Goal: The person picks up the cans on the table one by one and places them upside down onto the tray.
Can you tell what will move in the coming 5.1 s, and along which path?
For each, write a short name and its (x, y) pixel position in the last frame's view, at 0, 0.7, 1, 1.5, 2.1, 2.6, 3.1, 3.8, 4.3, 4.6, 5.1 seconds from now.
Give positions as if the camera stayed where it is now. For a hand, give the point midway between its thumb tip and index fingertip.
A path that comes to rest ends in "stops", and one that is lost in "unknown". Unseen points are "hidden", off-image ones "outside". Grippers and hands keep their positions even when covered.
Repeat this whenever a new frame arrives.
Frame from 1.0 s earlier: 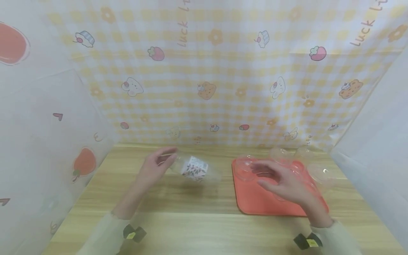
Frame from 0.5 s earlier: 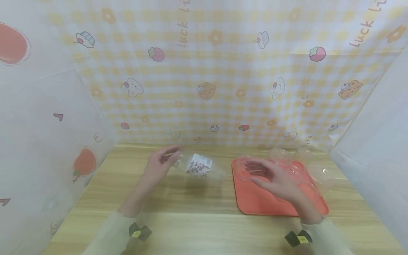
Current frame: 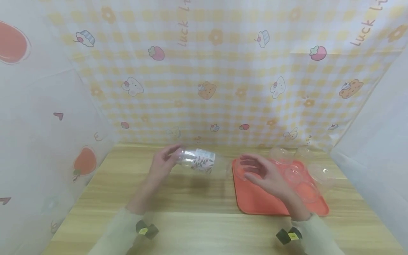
clear plastic can with floral label: (203, 161) (214, 160) (214, 161) (219, 161) (227, 160) (231, 160) (235, 160) (242, 161) (247, 161) (249, 161) (255, 164)
left hand: (179, 148) (186, 149) (186, 152) (185, 155) (181, 155) (176, 157) (176, 159) (173, 159) (172, 158) (169, 159) (167, 160)
right hand: (242, 167) (228, 163) (227, 165) (232, 164) (240, 164) (245, 163) (247, 163) (255, 163) (262, 164) (264, 163) (267, 165)

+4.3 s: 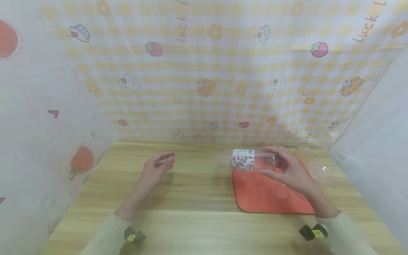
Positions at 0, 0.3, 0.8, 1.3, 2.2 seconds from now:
clear plastic can with floral label: (246, 160) (248, 160) (254, 162) (258, 165) (259, 180)
left hand: (170, 157) (168, 158) (165, 158) (162, 160) (160, 163)
right hand: (261, 162) (263, 161) (267, 163) (270, 165) (260, 170)

